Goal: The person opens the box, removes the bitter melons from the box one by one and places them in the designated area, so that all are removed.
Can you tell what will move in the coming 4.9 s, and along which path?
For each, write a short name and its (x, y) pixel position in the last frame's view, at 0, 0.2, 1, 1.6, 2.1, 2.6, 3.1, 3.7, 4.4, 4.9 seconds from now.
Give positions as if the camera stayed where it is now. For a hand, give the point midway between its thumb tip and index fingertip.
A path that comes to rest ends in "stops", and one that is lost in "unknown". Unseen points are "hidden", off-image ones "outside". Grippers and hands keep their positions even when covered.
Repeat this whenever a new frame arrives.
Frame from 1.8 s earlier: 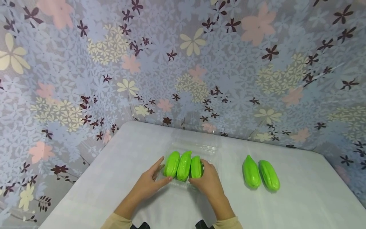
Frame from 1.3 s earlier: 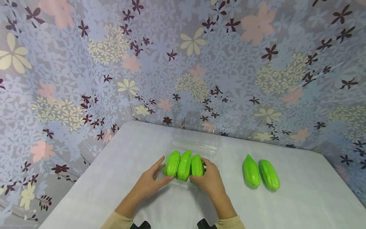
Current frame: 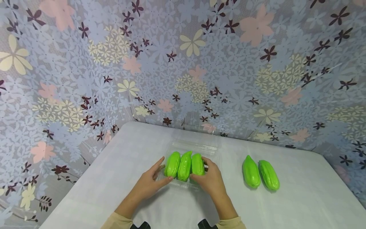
green bitter melon: (198, 165) (198, 165) (198, 165) (198, 164) (199, 163) (201, 161) (204, 159) (211, 157) (218, 157) (223, 156)
right hand: (201, 165) (201, 165) (201, 164) (202, 163) (203, 162) (205, 160) (208, 158) (215, 156) (223, 155) (228, 155)

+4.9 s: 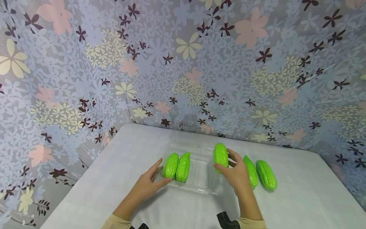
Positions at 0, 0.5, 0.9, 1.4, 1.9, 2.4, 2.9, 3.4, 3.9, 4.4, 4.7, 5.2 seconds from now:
green bitter melon: (221, 157) (227, 158) (231, 160) (232, 163) (232, 166) (233, 167) (234, 169) (235, 169) (235, 171) (237, 175) stops
right hand: (226, 156) (232, 156) (236, 158) (236, 161) (236, 163) (237, 165) (238, 166) (238, 167) (237, 168) (241, 158) (244, 152) (244, 149)

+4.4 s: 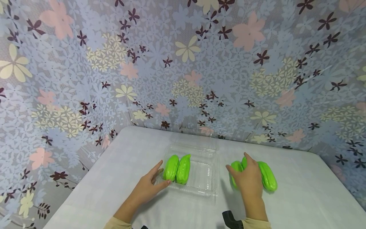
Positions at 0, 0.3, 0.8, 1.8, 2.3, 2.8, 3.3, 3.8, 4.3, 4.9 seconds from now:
right hand: (241, 159) (243, 153) (243, 150) (231, 150) (222, 152) (214, 154) (210, 156) (205, 158) (201, 160) (195, 163)

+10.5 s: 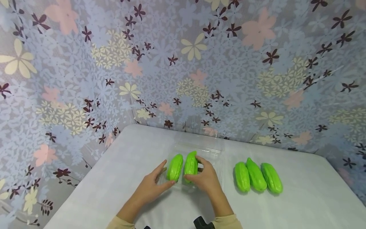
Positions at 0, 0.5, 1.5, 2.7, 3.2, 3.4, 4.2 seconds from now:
green bitter melon with pointed tip: (191, 166) (198, 162) (220, 157) (230, 156) (232, 156) (234, 155) (239, 156)
right hand: (195, 165) (202, 161) (225, 155) (234, 155) (237, 155) (238, 155) (244, 154)

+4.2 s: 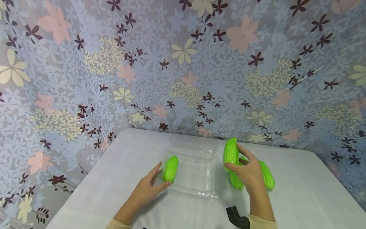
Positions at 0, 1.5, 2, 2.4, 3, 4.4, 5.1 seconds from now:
green bitter melon with pointed tip: (231, 155) (249, 160) (262, 166) (271, 172) (285, 184) (277, 184) (276, 183)
right hand: (235, 153) (253, 157) (267, 162) (276, 167) (288, 180) (282, 179) (268, 163)

